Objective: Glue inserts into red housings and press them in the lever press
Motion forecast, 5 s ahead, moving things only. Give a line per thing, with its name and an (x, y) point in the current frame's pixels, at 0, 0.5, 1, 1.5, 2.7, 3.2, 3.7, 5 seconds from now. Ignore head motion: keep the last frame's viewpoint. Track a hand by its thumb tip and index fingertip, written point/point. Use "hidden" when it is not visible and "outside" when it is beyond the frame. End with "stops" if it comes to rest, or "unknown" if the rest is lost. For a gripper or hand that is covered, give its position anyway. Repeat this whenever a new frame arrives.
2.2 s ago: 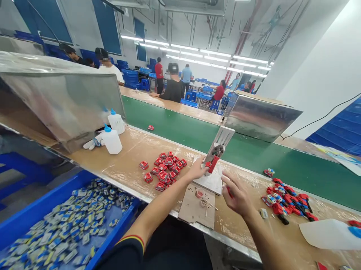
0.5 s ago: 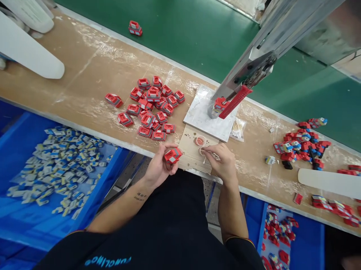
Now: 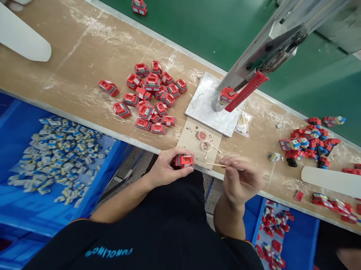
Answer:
wooden cotton swab: (217, 165) (196, 162) (202, 161) (207, 145) (203, 160) (210, 147) (199, 163) (199, 161)
left hand: (193, 168)/(190, 158) (195, 171)/(192, 159) (194, 170)/(190, 158) (186, 163)/(182, 153) (196, 170)/(193, 157) (191, 163)/(188, 153) (194, 165)/(194, 157) (195, 165)/(193, 157)
right hand: (226, 163)/(225, 164) (204, 162)/(204, 162) (214, 160)/(213, 161) (209, 146)/(204, 147) (216, 158)/(214, 160) (212, 147)/(207, 148) (205, 163)/(200, 166) (206, 162)/(199, 166)

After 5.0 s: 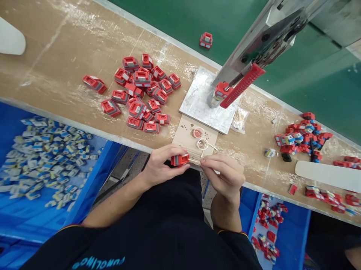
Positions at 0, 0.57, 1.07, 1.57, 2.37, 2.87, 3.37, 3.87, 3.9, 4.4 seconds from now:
red plastic housing: (180, 160) (167, 145) (150, 129) (150, 125) (167, 144) (187, 152) (183, 151) (183, 150) (183, 151) (180, 150)
grey, yellow and blue insert: (270, 152) (270, 152) hidden hidden (275, 150) (212, 166) (205, 164) (189, 162) (188, 163) (183, 164)
wooden cotton swab: (195, 160) (203, 142) (210, 146) stops
left hand: (190, 164)/(188, 157) (173, 153)/(166, 144) (157, 134)/(149, 128) (156, 129)/(148, 124) (175, 150)/(165, 140) (185, 166)/(192, 147) (183, 165)/(191, 146) (191, 169)/(194, 153) (190, 170)/(194, 154) (178, 168)/(175, 136)
right hand: (201, 161)/(194, 166) (207, 145)/(202, 145) (254, 74)/(252, 74) unknown

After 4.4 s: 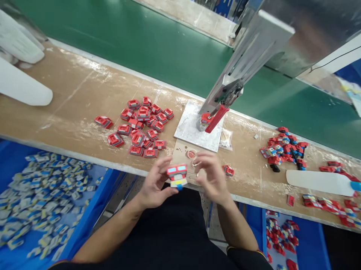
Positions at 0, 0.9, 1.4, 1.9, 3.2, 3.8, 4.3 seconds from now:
red plastic housing: (177, 172) (168, 127) (292, 67) (192, 119) (209, 117) stops
grey, yellow and blue insert: (179, 182) (179, 133) hidden hidden hidden hidden hidden
red housing with fitted insert: (206, 119) (206, 121) (205, 120) (238, 103) (279, 122) stops
red-handled press lever: (217, 119) (217, 119) (270, 28) (247, 54) (295, 24) (232, 123) (218, 124)
left hand: (176, 189)/(172, 159) (172, 132)/(166, 124) (276, 101)/(274, 81) (196, 129)/(187, 119) (208, 125)/(205, 116) (208, 125)/(208, 119) (206, 126)/(206, 122)
right hand: (199, 175)/(198, 157) (202, 124)/(204, 122) (201, 123)/(204, 116) (235, 98)/(237, 97) (315, 4)/outside (248, 133)/(236, 135) (206, 137)/(223, 148)

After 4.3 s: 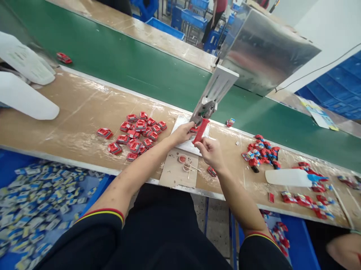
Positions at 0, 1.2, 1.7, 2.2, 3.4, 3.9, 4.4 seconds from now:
red plastic housing: (212, 172) (212, 172) (212, 172) (212, 172) (212, 172) (212, 172) (204, 182)
red plastic housing: (64, 58) (64, 58) (64, 58) (64, 58) (64, 58) (90, 120) (106, 160)
left hand: (195, 135)/(195, 132) (193, 132)/(195, 126) (194, 134)/(196, 128) (192, 134)/(195, 130) (127, 82)/(123, 76) unknown
right hand: (193, 142)/(207, 152) (206, 125)/(211, 130) (204, 134)/(211, 138) (190, 136)/(202, 142) unknown

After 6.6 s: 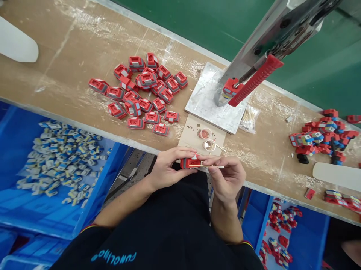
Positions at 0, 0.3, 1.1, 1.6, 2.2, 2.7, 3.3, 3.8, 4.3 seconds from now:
red plastic housing: (191, 163) (191, 164) (181, 158) (186, 161) (185, 162) (185, 161) (184, 156) stops
wooden cotton swab: (204, 167) (204, 165) (217, 147) (202, 164) (202, 164) (203, 162) (210, 154) (195, 160) (197, 162)
left hand: (197, 172)/(197, 158) (198, 173)/(198, 157) (190, 165)/(187, 152) (196, 169)/(193, 155) (195, 169)/(193, 156) (194, 167)/(192, 156) (191, 164)/(187, 151) (193, 166)/(192, 153) (192, 164)/(192, 153)
right hand: (210, 166)/(215, 167) (208, 164)/(213, 166) (217, 146)/(217, 149) (208, 167)/(212, 168) (208, 165)/(214, 168) (209, 165)/(214, 169) (215, 155)/(220, 161) (202, 160)/(204, 165) (204, 161)/(206, 167)

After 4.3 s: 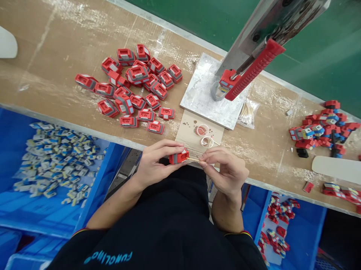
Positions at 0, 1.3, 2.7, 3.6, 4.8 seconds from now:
red plastic housing: (179, 157) (181, 161) (161, 147) (143, 168) (169, 179)
wooden cotton swab: (194, 160) (193, 161) (215, 143) stops
left hand: (188, 162)/(187, 151) (189, 166)/(190, 155) (167, 155)/(160, 137) (134, 184)/(143, 155) (73, 149)/(61, 150)
right hand: (200, 159)/(201, 166) (198, 162)/(200, 171) (307, 146)/(312, 139) (198, 189)/(209, 171) (169, 184)/(166, 175)

